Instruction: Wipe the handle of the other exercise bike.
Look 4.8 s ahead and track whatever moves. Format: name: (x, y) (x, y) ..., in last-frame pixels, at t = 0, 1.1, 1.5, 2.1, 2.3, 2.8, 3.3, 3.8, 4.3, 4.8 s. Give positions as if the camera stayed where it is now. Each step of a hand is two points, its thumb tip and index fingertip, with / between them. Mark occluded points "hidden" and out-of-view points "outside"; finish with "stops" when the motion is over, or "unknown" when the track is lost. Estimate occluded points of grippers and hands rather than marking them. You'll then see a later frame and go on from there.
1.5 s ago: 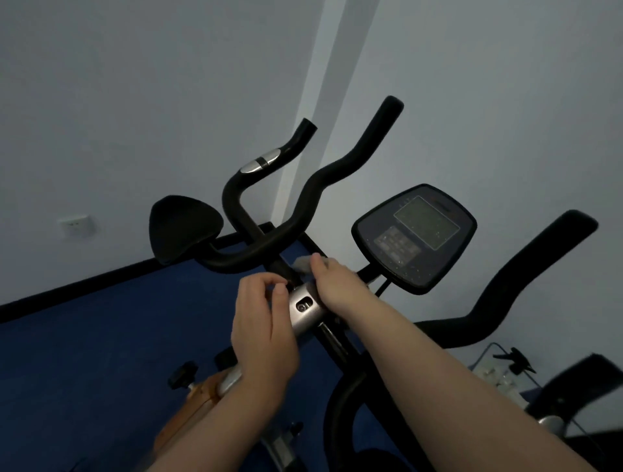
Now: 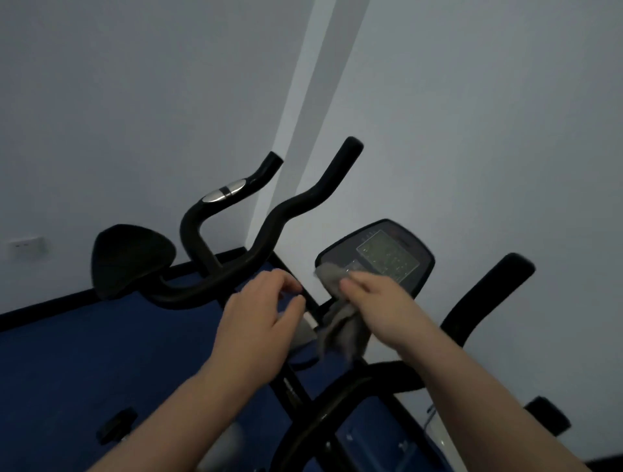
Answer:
gray cleaning rag: (342, 316) (402, 246) (378, 301) (364, 315) (383, 266) (368, 301) (370, 276) (224, 300) (66, 261) (97, 335)
left hand: (303, 293)/(306, 291) (309, 301)/(308, 305) (301, 304)/(292, 309) (292, 307)/(289, 309) (295, 308)/(295, 310) (292, 317)/(293, 319) (281, 306)/(284, 303) (75, 283)/(110, 255) (79, 291)/(121, 270) (69, 303)/(115, 276)
right hand: (340, 282)/(334, 295) (371, 226)/(397, 207) (363, 297)/(367, 259) (345, 304)/(353, 264) (377, 251)/(405, 228) (353, 314)/(380, 263) (386, 273)/(383, 245) (239, 272)/(231, 269) (115, 271)/(80, 259) (126, 313)/(104, 294)

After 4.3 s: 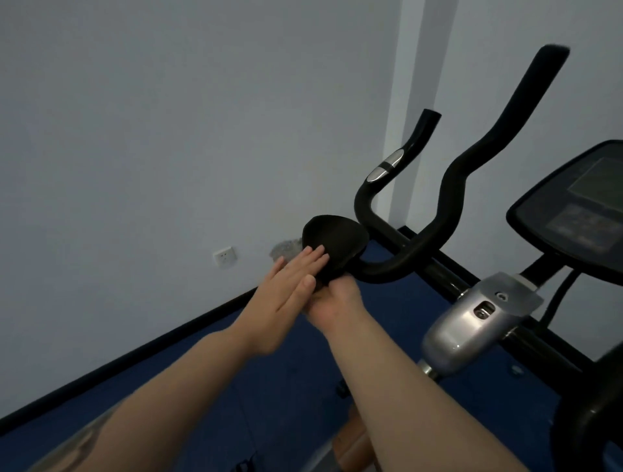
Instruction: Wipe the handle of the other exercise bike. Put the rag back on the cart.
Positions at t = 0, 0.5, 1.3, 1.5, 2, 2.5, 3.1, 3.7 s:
gray cleaning rag: (289, 253) (324, 310) (349, 404) outside outside hidden outside outside
left hand: (313, 273)/(328, 254) (308, 284)/(326, 259) (282, 407)/(286, 382) outside/(300, 469) outside outside outside outside
right hand: (321, 256)/(298, 249) (340, 290)/(319, 276) (351, 378)/(338, 360) outside outside unknown

